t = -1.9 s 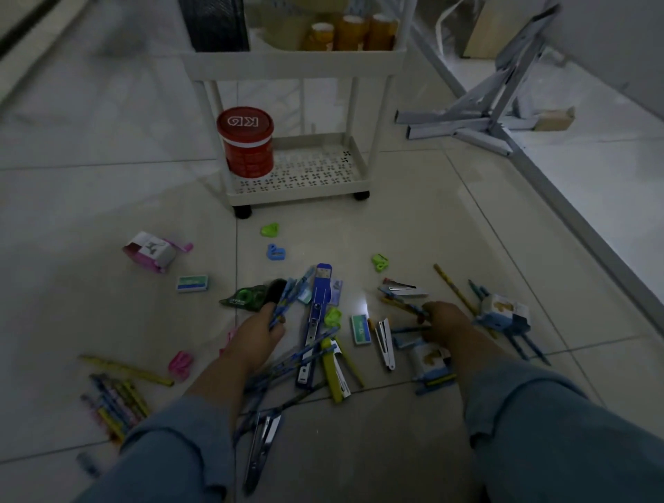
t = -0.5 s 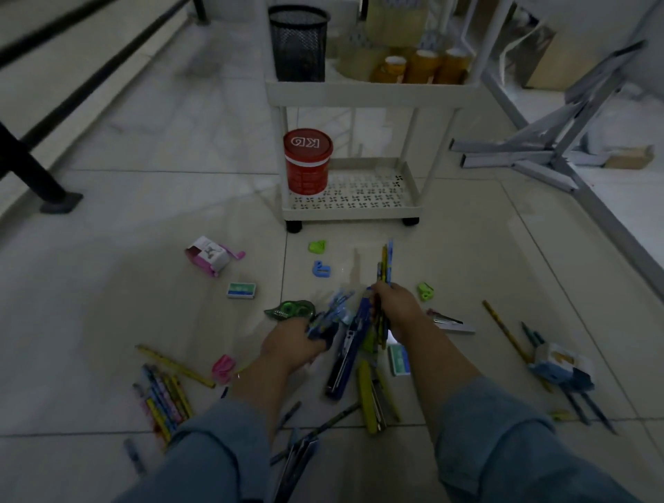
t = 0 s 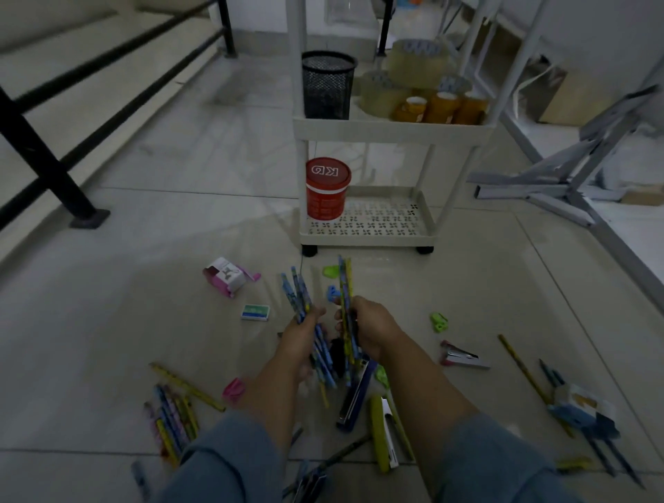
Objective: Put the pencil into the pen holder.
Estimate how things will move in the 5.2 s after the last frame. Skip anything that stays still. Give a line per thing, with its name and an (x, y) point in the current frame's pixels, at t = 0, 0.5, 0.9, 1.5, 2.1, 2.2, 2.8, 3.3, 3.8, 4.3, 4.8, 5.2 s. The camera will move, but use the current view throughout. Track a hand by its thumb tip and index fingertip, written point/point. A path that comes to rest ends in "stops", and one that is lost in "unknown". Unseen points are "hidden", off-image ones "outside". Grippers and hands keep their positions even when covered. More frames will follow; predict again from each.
bunch of blue and yellow pencils: (310, 327) (315, 323) (292, 299) (313, 291) (337, 331) (338, 326) (368, 229) (416, 40) (349, 49) (332, 84) stops
bunch of yellow, blue and pink pencils: (539, 382) (539, 382) (539, 382) (539, 382) (539, 382) (539, 382) (539, 382) (539, 382) (539, 382) (539, 382) (537, 379) (518, 373)
left hand: (320, 303)/(327, 315) (328, 299)/(334, 314) (304, 278)/(307, 282) (326, 269)/(324, 276) (364, 343)/(354, 336) (363, 335)/(353, 331) (370, 261)/(363, 241) (321, 84)/(319, 30) (319, 91)/(314, 43) (405, 291)/(402, 262) (474, 367)/(480, 340) (465, 368)/(468, 342)
right hand: (348, 300)/(331, 310) (322, 312)/(326, 309) (367, 314)/(342, 315) (373, 295)/(351, 295) (370, 260)/(350, 261) (387, 252)/(365, 250) (348, 207)/(341, 223) (441, 6)/(427, 11) outside/(359, 27) (438, 305)/(429, 301) (529, 384)/(583, 372) (523, 372)/(532, 368)

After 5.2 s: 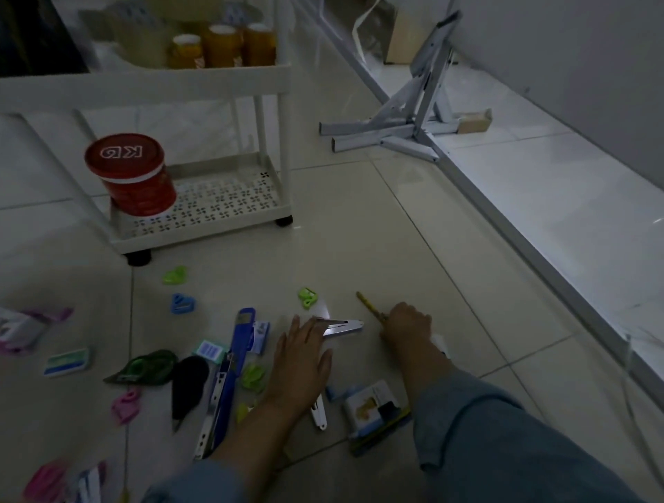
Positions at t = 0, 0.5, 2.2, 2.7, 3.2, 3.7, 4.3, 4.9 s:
bunch of yellow, blue and pink pencils: (389, 322) (370, 308) (279, 355) (251, 340) (154, 377) (94, 396) (116, 397) (81, 423)
left hand: (328, 343)/(329, 313) (325, 322)/(324, 299) (291, 341)/(306, 345) (270, 321)/(286, 332) (165, 342)/(188, 348) outside outside (4, 383)/outside
right hand: (391, 321)/(399, 313) (369, 308)/(370, 309) (418, 381)/(421, 386) (341, 278)/(349, 262) (172, 284)/(189, 291) (94, 348)/(87, 377) (109, 347)/(110, 373) (85, 377)/(75, 405)

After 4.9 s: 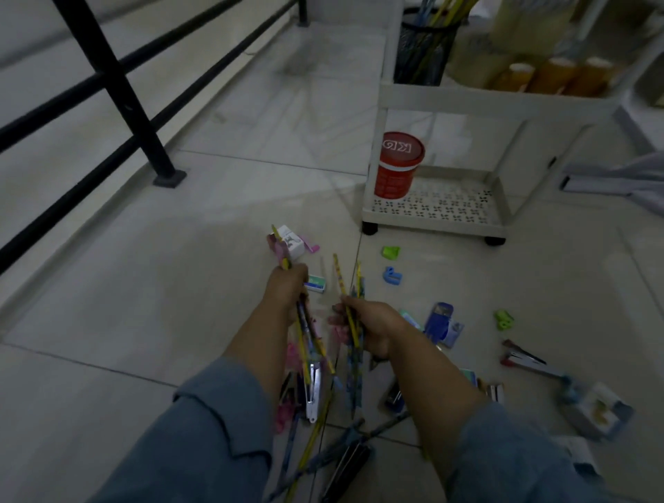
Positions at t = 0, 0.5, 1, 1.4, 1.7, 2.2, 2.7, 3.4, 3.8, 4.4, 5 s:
bunch of yellow, blue and pink pencils: (353, 327) (357, 331) (358, 334) (339, 308) (326, 287) (328, 272) (339, 262) (390, 297) (433, 195) (278, 85) (356, 9)
left hand: (302, 278)/(300, 278) (343, 302)/(353, 300) (379, 284)/(363, 298) (336, 276)/(336, 283) (329, 251)/(325, 261) (349, 243)/(349, 256) (381, 250)/(377, 266) (432, 311)/(417, 308) (455, 212)/(455, 201) (307, 16)/(308, 22) outside
right hand: (341, 298)/(335, 313) (365, 284)/(361, 297) (368, 309)/(360, 321) (366, 289)/(358, 287) (422, 290)/(393, 288) (418, 275)/(401, 271) (439, 260)/(420, 261) (434, 227)/(432, 232) (445, 131)/(453, 135) (523, 37)/(495, 47) outside/(471, 8)

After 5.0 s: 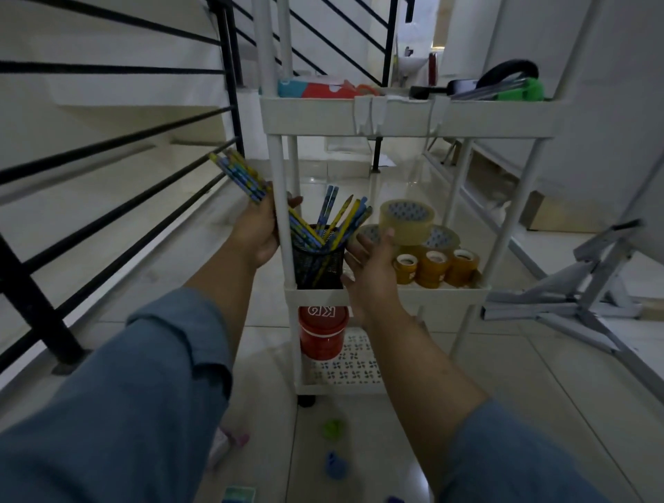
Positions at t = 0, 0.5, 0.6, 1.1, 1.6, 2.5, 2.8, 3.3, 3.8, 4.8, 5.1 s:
bunch of yellow, blue and pink pencils: (272, 203) (287, 206) (291, 209) (304, 220) (321, 226) stops
left hand: (277, 185)/(291, 187) (309, 194)/(311, 195) (306, 174)/(312, 180) (305, 169)/(319, 180) (283, 148)/(305, 152) outside outside outside outside outside outside
right hand: (387, 230)/(353, 230) (385, 229)/(351, 231) (387, 228)/(352, 229) (391, 227)/(355, 227) (392, 231)/(360, 228) outside outside outside outside outside outside

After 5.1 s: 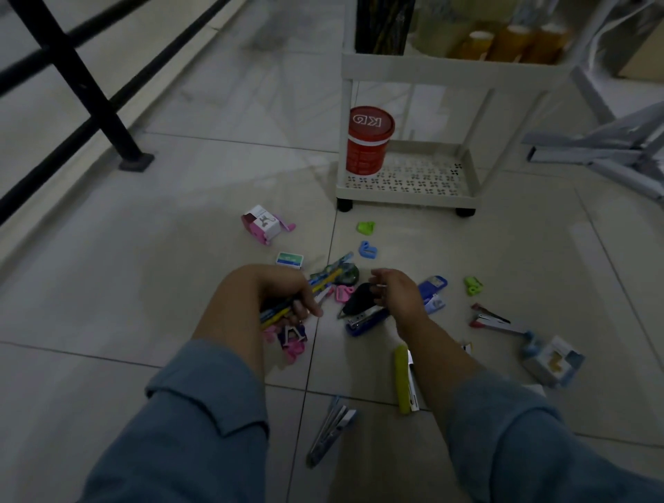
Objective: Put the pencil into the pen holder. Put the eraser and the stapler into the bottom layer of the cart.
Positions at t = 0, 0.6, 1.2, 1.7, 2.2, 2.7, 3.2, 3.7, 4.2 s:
small bunch of blue and yellow pencils: (306, 291) (338, 293) (310, 222) (386, 125) outside outside outside stops
left hand: (312, 310)/(316, 319) (362, 294)/(369, 298) (312, 191)/(323, 203) (384, 134)/(378, 151) (426, 9)/outside (378, 36)/outside (378, 43)/outside (379, 37)/outside (304, 265)/(308, 244)
right hand: (385, 273)/(370, 272) (381, 219)/(369, 214) (399, 231)/(372, 233) (389, 76)/(383, 99) outside outside outside outside (386, 250)/(383, 245)

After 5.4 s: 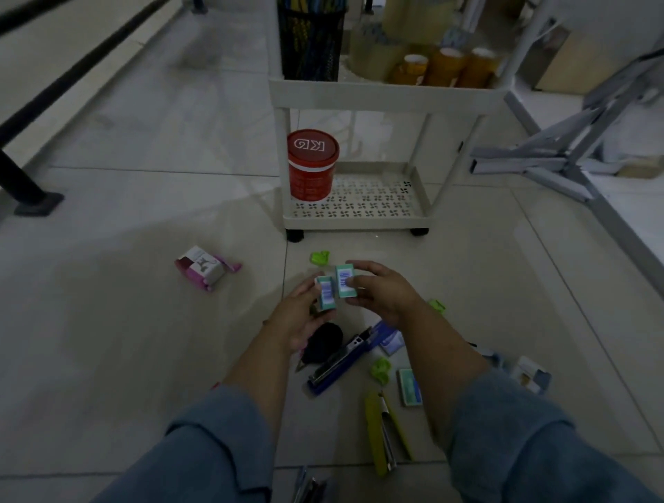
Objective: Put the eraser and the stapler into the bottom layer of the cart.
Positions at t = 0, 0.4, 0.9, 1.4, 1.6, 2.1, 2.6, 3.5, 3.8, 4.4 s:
green and blue eraser: (325, 292) (362, 297) (379, 321) (364, 328) (360, 325) (351, 323) (331, 312) (333, 270) (415, 71) (420, 54)
green and blue eraser: (345, 280) (373, 291) (374, 319) (360, 325) (356, 323) (348, 322) (327, 313) (327, 278) (391, 110) (402, 74)
green and blue eraser: (410, 387) (410, 387) (410, 387) (402, 368) (407, 334) (393, 336) (355, 298) (368, 234) (456, 88) (431, 153)
small blue and white eraser: (392, 342) (392, 342) (392, 342) (392, 342) (387, 336) (375, 319) (361, 300) (373, 238) (459, 100) (428, 163)
left hand: (322, 284)/(329, 274) (354, 290)/(354, 282) (372, 307)/(366, 300) (354, 313)/(358, 319) (349, 310)/(353, 316) (343, 311)/(346, 314) (321, 293)/(334, 298) (330, 266)/(336, 272) (385, 103)/(384, 110) (397, 65)/(374, 61)
right hand: (344, 281)/(343, 265) (373, 292)/(377, 283) (397, 303)/(392, 302) (399, 384)/(401, 344) (392, 346)/(411, 326) (382, 346)/(402, 320) (348, 319)/(354, 282) (353, 256)/(363, 228) (430, 122)/(451, 71) (412, 179)/(410, 135)

